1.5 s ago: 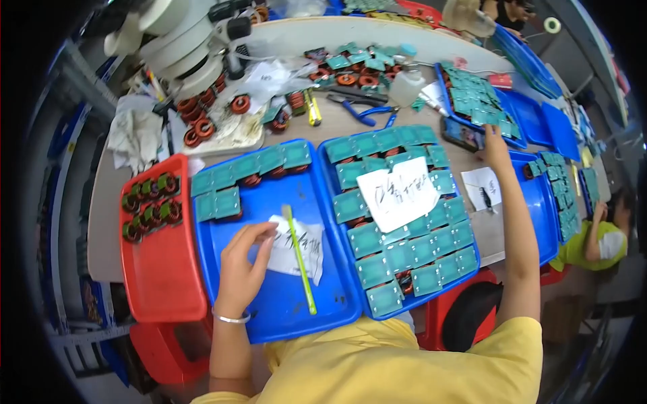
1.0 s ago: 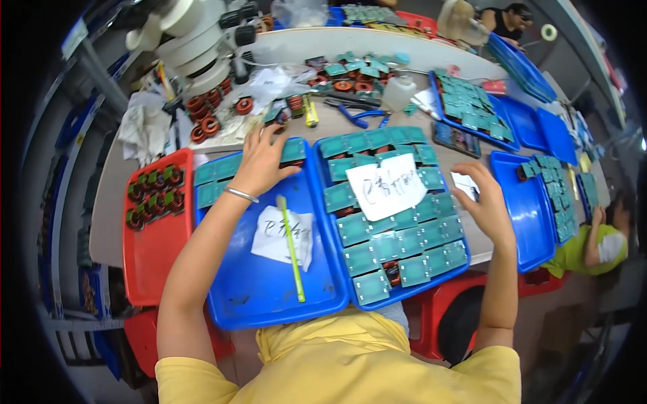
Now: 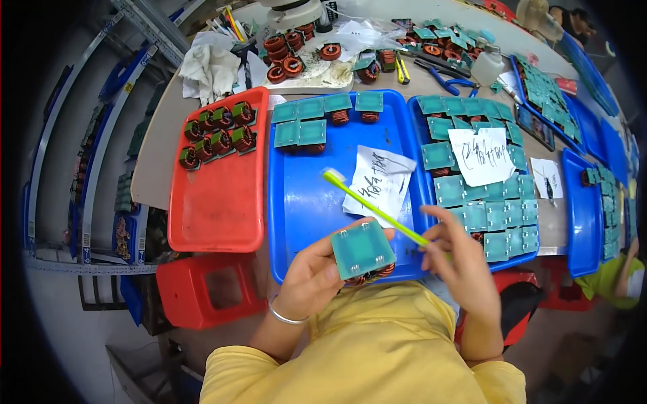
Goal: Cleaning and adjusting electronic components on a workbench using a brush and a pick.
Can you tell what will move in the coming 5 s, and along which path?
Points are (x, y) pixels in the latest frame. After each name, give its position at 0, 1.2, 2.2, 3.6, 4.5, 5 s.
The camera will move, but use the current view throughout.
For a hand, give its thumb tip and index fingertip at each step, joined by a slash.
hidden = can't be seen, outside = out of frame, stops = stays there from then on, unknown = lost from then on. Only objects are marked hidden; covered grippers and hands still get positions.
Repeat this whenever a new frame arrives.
copper coil inductor on green board: (363, 254) (342, 234) (388, 260) (343, 243) (359, 255) (342, 237)
lime green toothbrush: (379, 210) (405, 264) (398, 200) (405, 224) (413, 231) (395, 250)
left hand: (336, 263)/(360, 218) (313, 238)/(339, 210) (355, 253)/(395, 236) (368, 269)/(334, 227) (370, 283)/(350, 229) (351, 261)/(337, 216)
right hand: (432, 248)/(423, 219) (463, 256)/(465, 247) (394, 286)/(403, 228) (441, 258)/(444, 249) (439, 258)/(434, 257) (440, 262)/(442, 256)

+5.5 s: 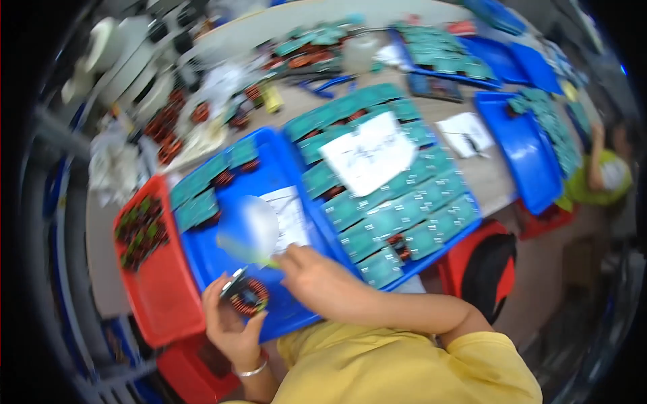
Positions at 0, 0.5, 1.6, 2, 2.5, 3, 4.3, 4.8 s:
copper coil inductor on green board: (246, 294) (270, 287) (289, 310) (279, 314) (273, 311) (274, 318) (277, 325) (276, 326)
lime green toothbrush: (253, 256) (275, 269) stops
thin wooden pick: hidden hidden (298, 317) (286, 319) (273, 308) (298, 298) hidden (277, 314)
left hand: (266, 311)/(223, 281) (281, 306)/(257, 272) (309, 328)/(273, 289) (300, 332)/(260, 295) (296, 331)/(253, 287) (279, 345)/(254, 288) (282, 357)/(258, 295) (280, 357)/(258, 296)
right hand: (292, 281)/(281, 258) (449, 132)/(449, 128) (328, 324)/(329, 329) (319, 318)/(313, 325) (306, 311)/(299, 317) (305, 303)/(290, 300) unknown

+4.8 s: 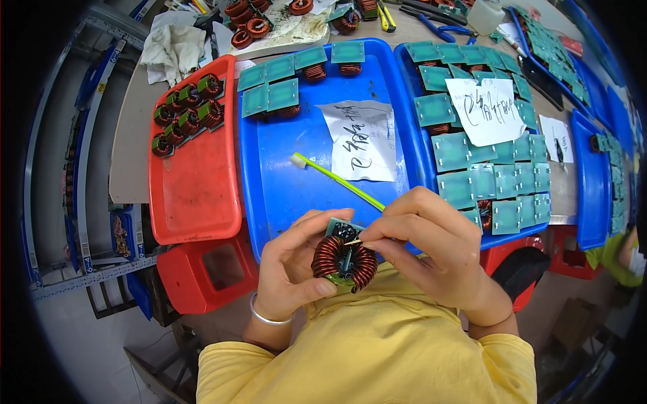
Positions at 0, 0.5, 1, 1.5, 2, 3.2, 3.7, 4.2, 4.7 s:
thin wooden pick: (355, 242) (435, 233) (403, 255) (375, 250) (374, 249) (355, 258) (354, 256) (349, 269) (385, 256)
left hand: (335, 298)/(332, 212) (351, 301)/(341, 229) (335, 313)/(323, 213) (353, 292)/(336, 217) (354, 289)/(334, 226) (324, 292)/(337, 212) (322, 296)/(338, 214) (324, 298)/(339, 214) (356, 308)/(334, 227)
right hand: (372, 245)/(372, 231) (427, 246)/(414, 228) (428, 247)/(425, 234) (415, 251)/(408, 248) (412, 246)/(410, 240) (391, 253)/(380, 251) (387, 252)/(378, 250) (388, 268)/(377, 264) (422, 256)/(418, 250)

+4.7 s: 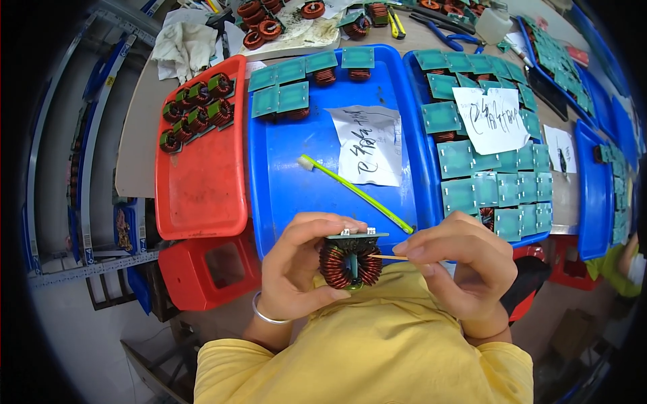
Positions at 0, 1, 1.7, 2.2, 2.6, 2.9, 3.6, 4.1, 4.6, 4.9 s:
copper coil inductor on green board: (351, 260) (399, 256) (297, 234) (310, 252) (340, 265) (351, 273) (350, 281) (347, 281) (350, 258) (350, 251)
thin wooden pick: (389, 258) hidden hidden (372, 187) (349, 259) (359, 264) (354, 283) (353, 276) (348, 271) (427, 220)
left hand: (359, 309)/(341, 228) (393, 300)/(380, 224) (293, 270)/(258, 196) (313, 292)/(284, 216) (331, 307)/(326, 214) (323, 308)/(343, 218) (310, 299)/(354, 235) (307, 295)/(348, 229) (330, 292)/(338, 210) (354, 290)/(320, 219)
right hand: (425, 259)/(422, 253) (422, 310)/(436, 240) (349, 218)/(348, 214) (371, 188)/(370, 179) (383, 250)/(380, 245) (390, 244)/(394, 234) (397, 267)/(392, 269) (392, 276)/(391, 277) (388, 292)/(385, 297) (429, 231)/(444, 205)

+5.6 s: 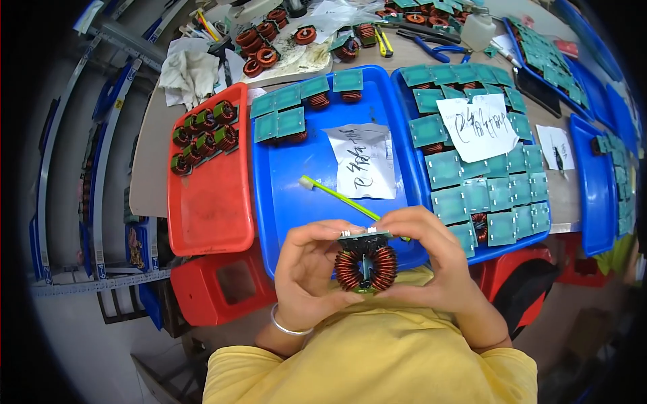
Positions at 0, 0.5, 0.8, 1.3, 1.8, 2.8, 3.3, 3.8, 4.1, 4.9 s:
copper coil inductor on green board: (366, 263) (376, 270) (353, 258) (300, 235) (299, 222) (342, 264) (361, 270) (314, 262) (326, 255) (345, 263)
lime green toothbrush: (354, 206) (354, 206) (343, 197) (372, 251) (358, 286) (371, 197) (352, 215) (371, 233) (384, 209) (366, 190)
left hand: (367, 301)/(331, 233) (374, 310)/(345, 238) (362, 294)/(323, 241) (321, 260)/(272, 228) (319, 245)/(275, 227) (335, 308)/(309, 229) (375, 296)/(350, 235) (347, 294)/(301, 230) (347, 296)/(311, 225) (360, 301)/(319, 239)
right hand: (375, 294)/(381, 233) (384, 293)/(394, 238) (384, 222)/(372, 202) (428, 266)/(411, 251) (400, 310)/(381, 309) (364, 307)/(373, 227) (379, 296)/(387, 237) (425, 236)/(426, 222) (422, 249)/(423, 235) (367, 292)/(372, 219)

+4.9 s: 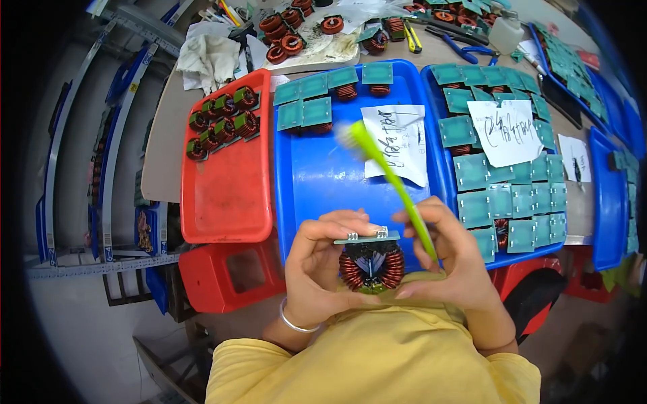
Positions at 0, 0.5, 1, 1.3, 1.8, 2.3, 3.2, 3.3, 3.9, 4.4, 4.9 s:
copper coil inductor on green board: (371, 263) (383, 264) (394, 266) (385, 252) (342, 227) (355, 232) (395, 247) (396, 247) (401, 251) (393, 238) (451, 273)
lime green toothbrush: (397, 188) (406, 192) (420, 197) (372, 213) (382, 291) (413, 204) (473, 226) (473, 226) (472, 236) (430, 297) (449, 265)
left hand: (382, 302)/(347, 236) (393, 311)/(361, 232) (391, 309)/(369, 217) (383, 277)/(375, 215) (301, 221)/(339, 177) (310, 229)/(346, 197) (348, 236)/(411, 222) (348, 236)/(414, 223) (365, 253)/(396, 219) (357, 229)/(405, 212) (414, 270)/(421, 230)
right hand: (390, 293)/(400, 218) (395, 303)/(405, 239) (401, 301)/(420, 235) (393, 289)/(414, 228) (424, 286)/(427, 279) (453, 234)/(458, 227) (492, 258)/(486, 254) (492, 257)/(485, 255) (490, 263)/(488, 260) (463, 306)/(469, 290) (450, 319)/(472, 237)

